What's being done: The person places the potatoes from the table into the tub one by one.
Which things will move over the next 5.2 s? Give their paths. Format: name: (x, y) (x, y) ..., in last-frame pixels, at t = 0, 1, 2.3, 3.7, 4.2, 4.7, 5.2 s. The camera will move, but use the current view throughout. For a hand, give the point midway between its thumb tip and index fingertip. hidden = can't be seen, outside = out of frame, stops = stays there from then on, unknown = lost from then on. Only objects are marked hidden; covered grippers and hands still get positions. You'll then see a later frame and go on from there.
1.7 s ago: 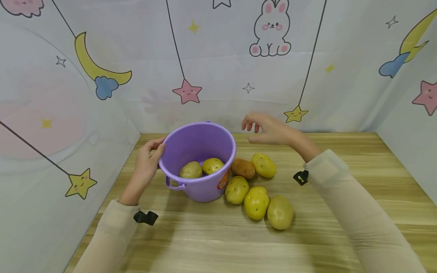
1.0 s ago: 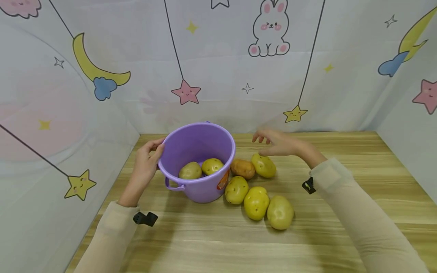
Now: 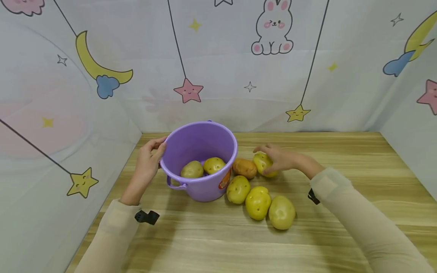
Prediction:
yellow oval potato: (265, 165) (263, 164) (268, 155) (268, 140) (266, 136) (260, 130) (246, 127)
right hand: (254, 161) (253, 165) (258, 156) (257, 143) (255, 138) (248, 132) (235, 130)

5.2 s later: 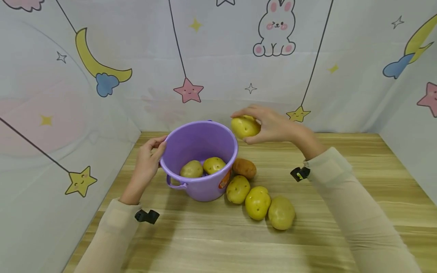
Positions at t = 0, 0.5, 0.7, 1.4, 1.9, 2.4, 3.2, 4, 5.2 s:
yellow oval potato: (245, 127) (231, 130) (226, 131) (212, 143) (197, 170) stops
right hand: (234, 130) (219, 133) (213, 134) (202, 135) (213, 133) (226, 132) (237, 135) (235, 154) (232, 163)

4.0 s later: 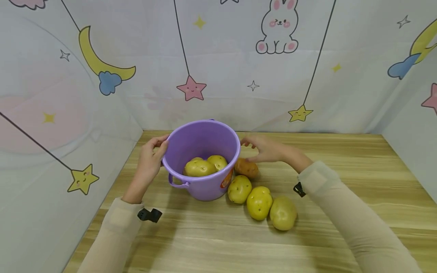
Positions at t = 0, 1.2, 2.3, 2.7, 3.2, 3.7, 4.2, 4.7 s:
orange-brown potato: (247, 168) (244, 164) (245, 164) (248, 161) (253, 154) (258, 138) (258, 126) (249, 120)
right hand: (238, 152) (234, 161) (234, 160) (239, 160) (245, 153) (249, 136) (249, 125) (240, 118)

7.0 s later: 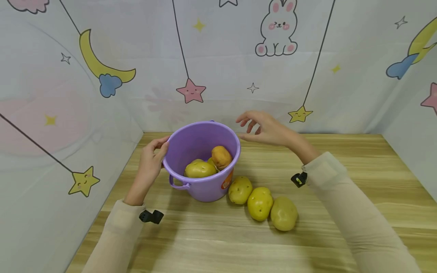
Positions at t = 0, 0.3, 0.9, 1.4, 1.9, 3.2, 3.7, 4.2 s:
right hand: (234, 131) (242, 136) (251, 149) (259, 158) (267, 173) (274, 208) (273, 214) (273, 213)

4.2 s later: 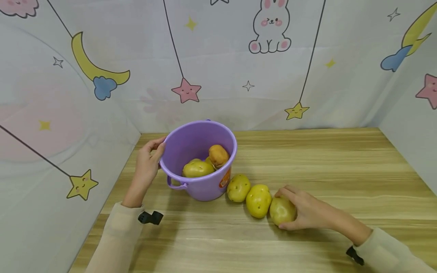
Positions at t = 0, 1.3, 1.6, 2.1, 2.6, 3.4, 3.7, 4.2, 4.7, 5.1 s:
large pale tan potato: (283, 210) (279, 189) (277, 183) (273, 174) (262, 162) (230, 143) (220, 150) (213, 165) stops
right hand: (271, 210) (269, 191) (268, 185) (264, 175) (254, 164) (222, 146) (213, 145) (222, 145) (232, 149) (240, 154)

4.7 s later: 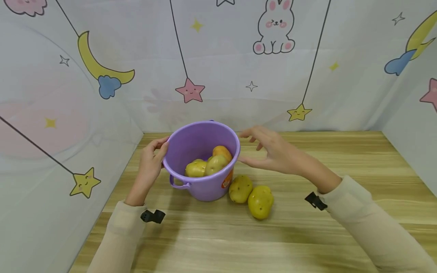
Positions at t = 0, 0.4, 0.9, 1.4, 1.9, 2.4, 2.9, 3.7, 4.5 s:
bright yellow lumpy potato: (260, 202) (260, 202) (260, 202) (260, 202) (261, 201) (260, 200) (260, 202) (262, 201) (266, 192)
right hand: (236, 149) (244, 155) (248, 174) (251, 189) (249, 197) (247, 206) (248, 207) (250, 206) (255, 196)

